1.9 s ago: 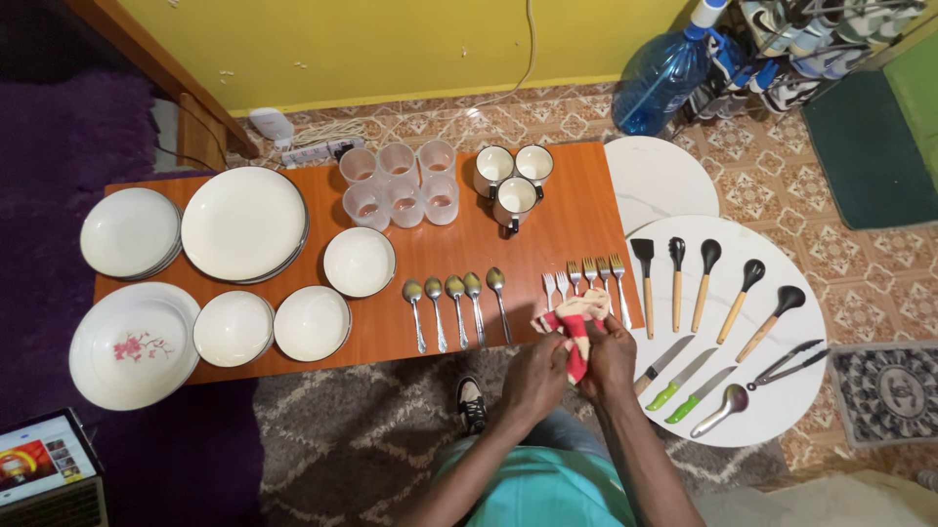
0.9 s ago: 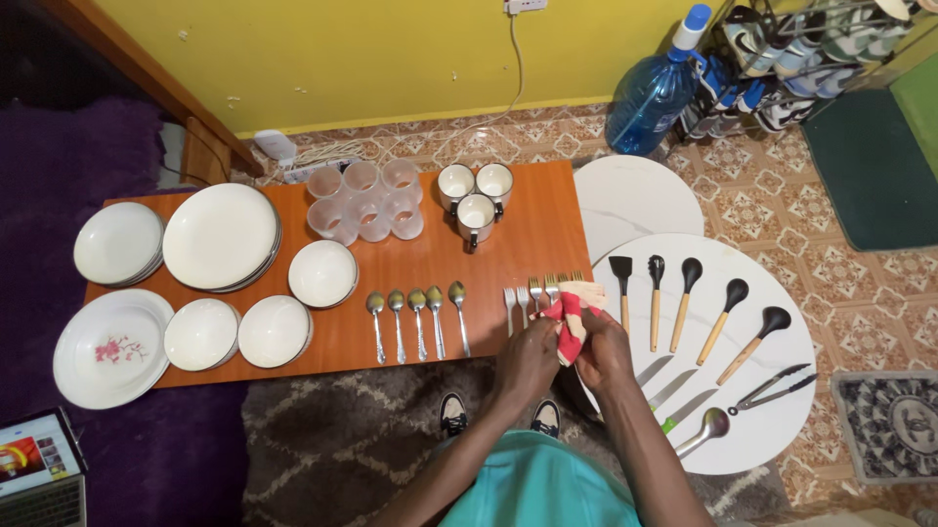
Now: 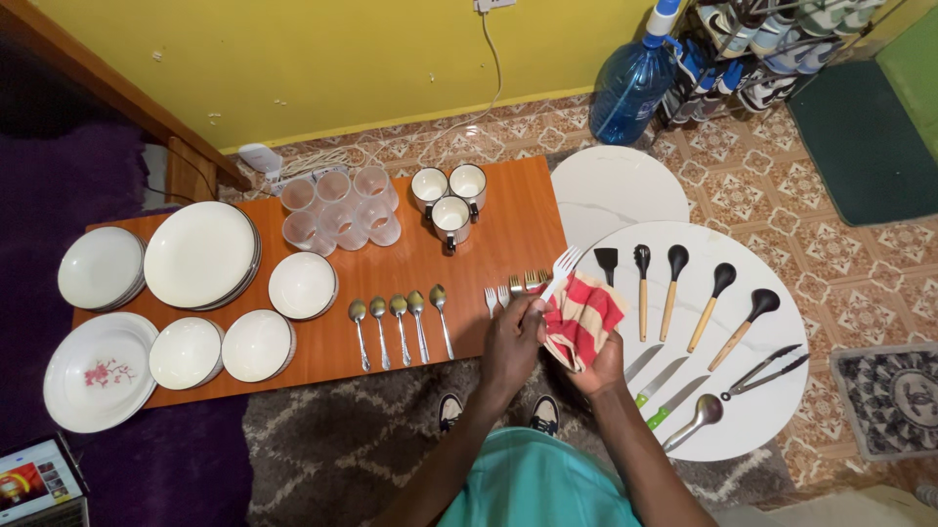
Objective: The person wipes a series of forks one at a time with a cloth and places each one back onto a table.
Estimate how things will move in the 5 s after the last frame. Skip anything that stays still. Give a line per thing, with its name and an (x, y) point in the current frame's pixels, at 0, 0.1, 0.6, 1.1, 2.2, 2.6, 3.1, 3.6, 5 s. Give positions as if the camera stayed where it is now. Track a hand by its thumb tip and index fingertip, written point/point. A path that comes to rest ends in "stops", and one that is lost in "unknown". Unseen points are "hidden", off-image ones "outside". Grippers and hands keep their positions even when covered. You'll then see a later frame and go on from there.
red and cream striped cloth: (580, 322) (578, 317) (538, 319) (528, 342) (502, 349) (520, 357) (533, 374) (551, 394) (573, 393)
white plastic fork: (557, 278) (564, 291) hidden hidden (475, 307) (476, 301) (436, 294) (455, 305) (455, 297)
left hand: (538, 304)/(549, 312) (541, 315)/(544, 309) (511, 290)/(507, 287) (491, 283)/(486, 283) (487, 305)/(484, 319) (477, 318)/(485, 311) (439, 299)/(439, 294) (455, 315)/(457, 314) (469, 310)/(462, 315)
right hand: (595, 310)/(571, 293) (581, 303)/(558, 289) (549, 296)/(532, 310) (529, 318)/(520, 339) (500, 327)/(493, 344) (512, 340)/(502, 339) (530, 349)/(513, 352) (551, 362)/(532, 371) (581, 357)/(561, 369)

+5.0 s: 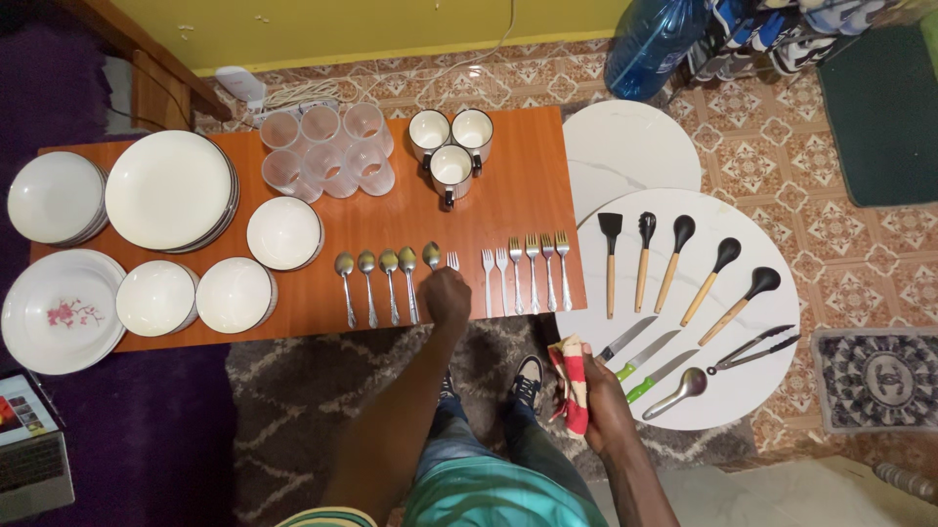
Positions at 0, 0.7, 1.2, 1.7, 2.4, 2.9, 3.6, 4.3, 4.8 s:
red and cream striped cloth: (573, 384) (592, 377) (602, 356) (551, 315) (548, 309) (572, 319) (571, 310) (598, 291) (595, 308)
white plastic fork: (453, 269) (456, 295) stops
white plastic fork: (488, 280) (479, 266) (482, 307) hidden hidden (558, 355) (562, 356) (566, 356) (542, 303)
left hand: (466, 281)/(459, 285) (484, 285)/(474, 283) (488, 320)/(474, 296) (539, 330)/(542, 310) (536, 344)/(534, 326) (546, 375)/(549, 364) (546, 350)/(557, 331) (546, 364)/(562, 352) (529, 322)/(536, 297)
right hand: (586, 347)/(562, 357) (628, 356)/(592, 344) (644, 336)/(604, 308) (564, 305)/(539, 292) (559, 292)/(541, 296) (569, 294)/(561, 297) (581, 283)/(564, 283) (617, 267)/(586, 290) (634, 285)/(596, 270)

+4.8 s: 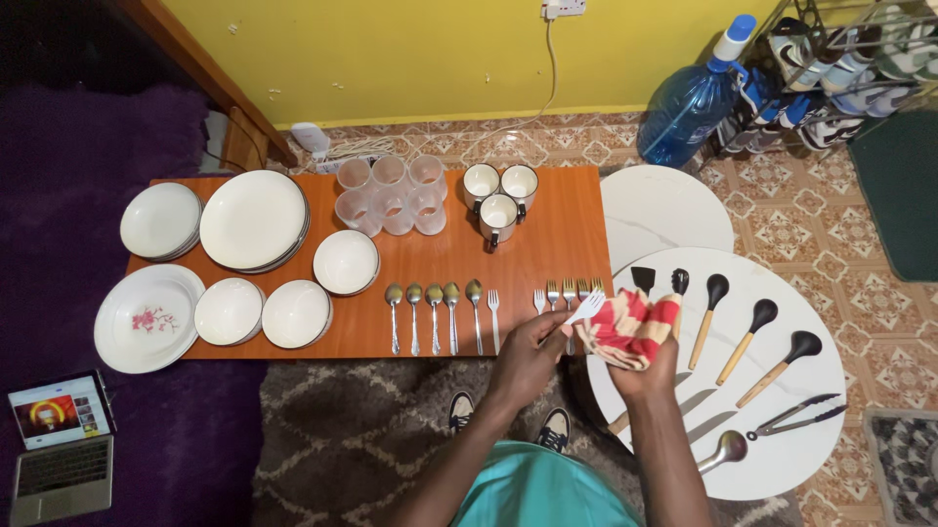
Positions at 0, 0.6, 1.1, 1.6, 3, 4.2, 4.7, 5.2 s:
red and cream striped cloth: (627, 328) (600, 311) (587, 308) (560, 326) (566, 362) (609, 386) stops
white plastic fork: (580, 312) (583, 328) (569, 350) hidden (469, 276) (508, 297) stops
left hand: (568, 327)/(575, 306) (582, 342)/(578, 335) (575, 336)/(569, 334) (536, 294)/(537, 293) (469, 281)/(469, 277) (505, 307)/(503, 309) (509, 313)/(503, 310) (509, 315)/(502, 313)
right hand: (664, 308)/(629, 293) (616, 292)/(589, 291) (586, 298)/(575, 298) (554, 317)/(549, 316) (563, 343)/(557, 349) (611, 365)/(603, 369) stops

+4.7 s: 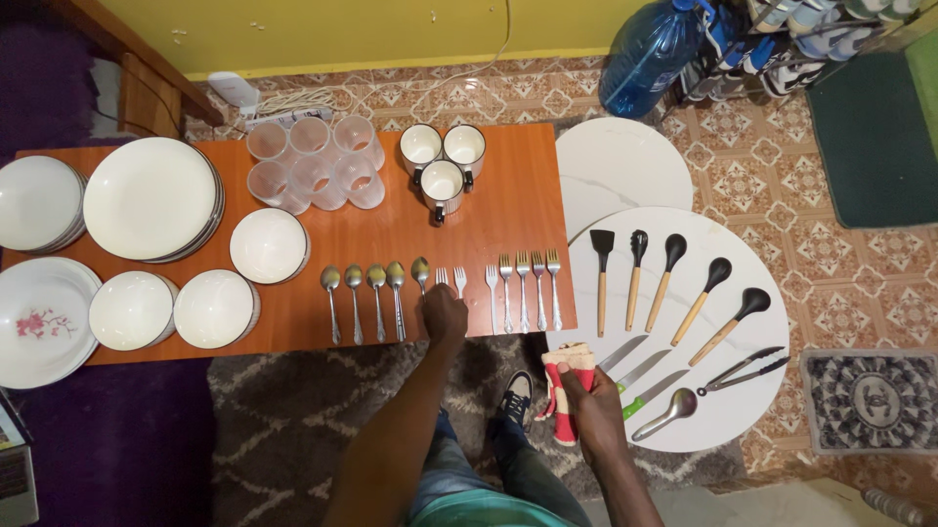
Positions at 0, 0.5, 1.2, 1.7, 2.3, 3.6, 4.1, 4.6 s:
red and cream striped cloth: (563, 388) (565, 387) (571, 382) (563, 381) (593, 390) (545, 350) (529, 356) (525, 363)
white plastic fork: (492, 296) (492, 296) (492, 296) (492, 296) (472, 280) (499, 328) (471, 326) (464, 326)
left hand: (462, 300)/(454, 297) (461, 303)/(453, 301) (440, 310)/(441, 312) (494, 317)/(484, 310) (486, 304)/(466, 291) (526, 360)/(499, 348) (498, 343)/(482, 338) (494, 336)/(457, 319)
right hand: (565, 365)/(558, 364) (565, 363)/(557, 366) (573, 357)/(564, 361) (599, 359)/(572, 346) (634, 365)/(606, 346) (568, 334)/(523, 310) (550, 334)/(508, 311) (589, 329)/(522, 313)

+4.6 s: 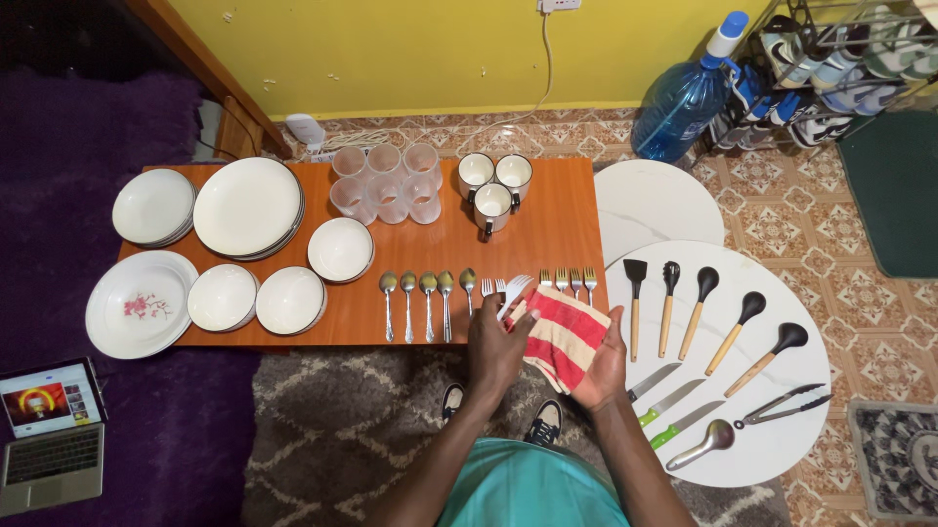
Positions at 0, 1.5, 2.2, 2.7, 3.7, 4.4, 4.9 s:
red and cream striped cloth: (563, 337) (562, 285) (569, 291) (585, 298) (554, 302) (585, 304) (555, 293)
white plastic fork: (511, 297) (551, 316) (557, 320) (563, 292) hidden (551, 277) (545, 282)
left hand: (536, 310)/(504, 297) (555, 324)/(560, 349) (550, 328)/(555, 332) (548, 316)/(553, 321) (544, 326)/(548, 331) (536, 301)/(546, 308) (561, 325)/(566, 337)
right hand: (622, 307)/(561, 292) (569, 286)/(567, 279) (577, 287)/(586, 288) (609, 305)/(600, 280) (567, 306)/(557, 290) (626, 301)/(590, 286) (569, 293)/(551, 304)

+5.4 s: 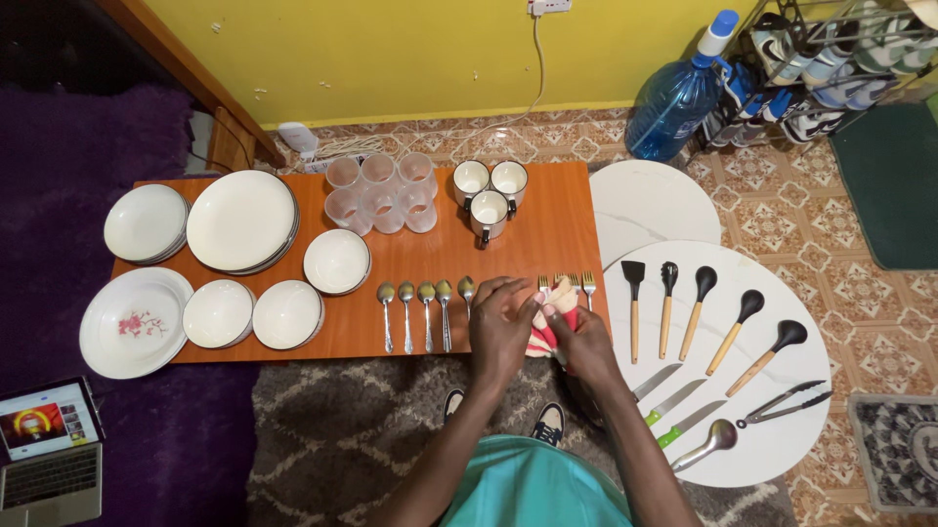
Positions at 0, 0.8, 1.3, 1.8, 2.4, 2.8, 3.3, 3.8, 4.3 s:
red and cream striped cloth: (554, 315) (548, 340) (561, 350) (612, 352) (653, 375) (655, 381) (649, 380) (663, 382) (691, 381)
white plastic fork: (541, 299) (509, 304) (519, 307) (513, 289) (520, 300) stops
metal fork: (542, 284) (542, 284) (542, 284) (542, 284) (542, 284) (542, 284) (542, 284) (554, 275) (555, 310)
left hand: (536, 299)/(526, 285) (479, 275)/(476, 285) (535, 326)/(541, 326) (520, 300)/(518, 297) (516, 320)/(517, 322) (515, 319)/(512, 322) (531, 316)/(529, 322) (546, 295)/(541, 293) (538, 310)/(533, 314)
right hand: (547, 308)/(541, 321) (543, 329)/(543, 346) (562, 325)/(556, 352) (625, 326)/(617, 354) (666, 344)/(650, 368) (666, 351)/(649, 373) (664, 355)/(646, 368) (704, 365)/(666, 365) (733, 354)/(696, 334)

